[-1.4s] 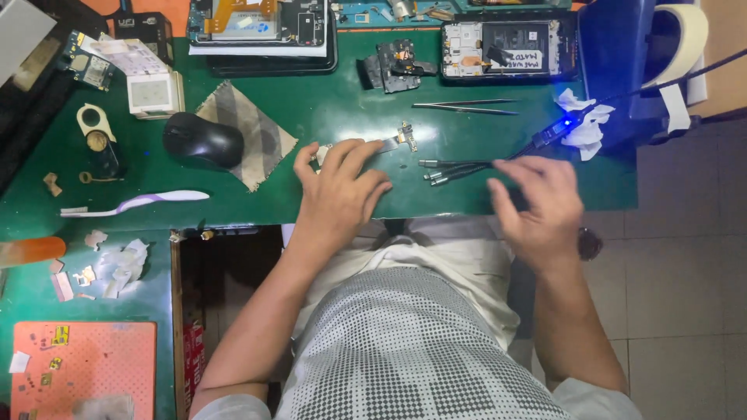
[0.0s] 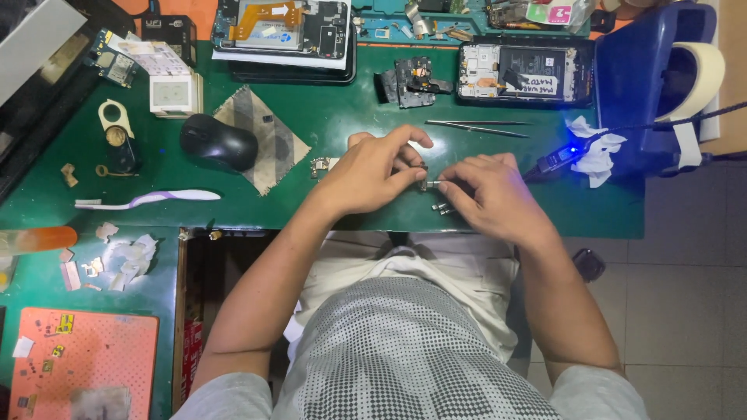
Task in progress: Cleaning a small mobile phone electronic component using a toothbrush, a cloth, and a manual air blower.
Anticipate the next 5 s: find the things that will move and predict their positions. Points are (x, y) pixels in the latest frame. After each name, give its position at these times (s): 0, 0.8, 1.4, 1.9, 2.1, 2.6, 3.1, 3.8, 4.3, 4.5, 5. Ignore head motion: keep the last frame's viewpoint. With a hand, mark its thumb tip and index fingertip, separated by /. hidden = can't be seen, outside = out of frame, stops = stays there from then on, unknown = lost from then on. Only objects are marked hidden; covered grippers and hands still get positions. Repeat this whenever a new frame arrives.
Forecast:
left hand: (421, 179)/(430, 148) (421, 187)/(436, 129) (420, 198)/(432, 124) (353, 195)/(343, 151) (344, 187)/(335, 157) (339, 182)/(331, 154) stops
right hand: (441, 187)/(438, 184) (435, 190)/(431, 185) (438, 193)/(436, 182) (448, 201)/(455, 176) (438, 213)/(442, 198) (437, 210)/(449, 201) stops

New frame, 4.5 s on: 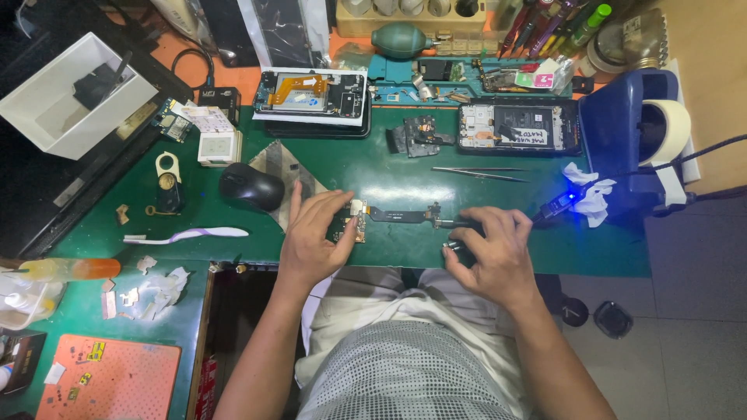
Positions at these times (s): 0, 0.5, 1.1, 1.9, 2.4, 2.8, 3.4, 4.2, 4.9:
black multi-head USB cable: (468, 230) (469, 230) (468, 231) (468, 230) (468, 230) (468, 230) (468, 230) (472, 233) (460, 246)
left hand: (357, 220)/(352, 195) (359, 220)/(353, 194) (359, 220)/(353, 194) (359, 220)/(353, 194) (359, 219)/(353, 195) (359, 219)/(353, 195) (359, 219)/(353, 195) (358, 220)/(354, 199) (423, 236)/(430, 240)
right hand: (445, 247)/(456, 239) (444, 247)/(456, 239) (445, 247)/(456, 239) (445, 246)/(456, 238) (446, 245)/(456, 238) (445, 245)/(457, 237) (446, 246)/(456, 239) (452, 233)/(460, 225) (437, 246)/(441, 234)

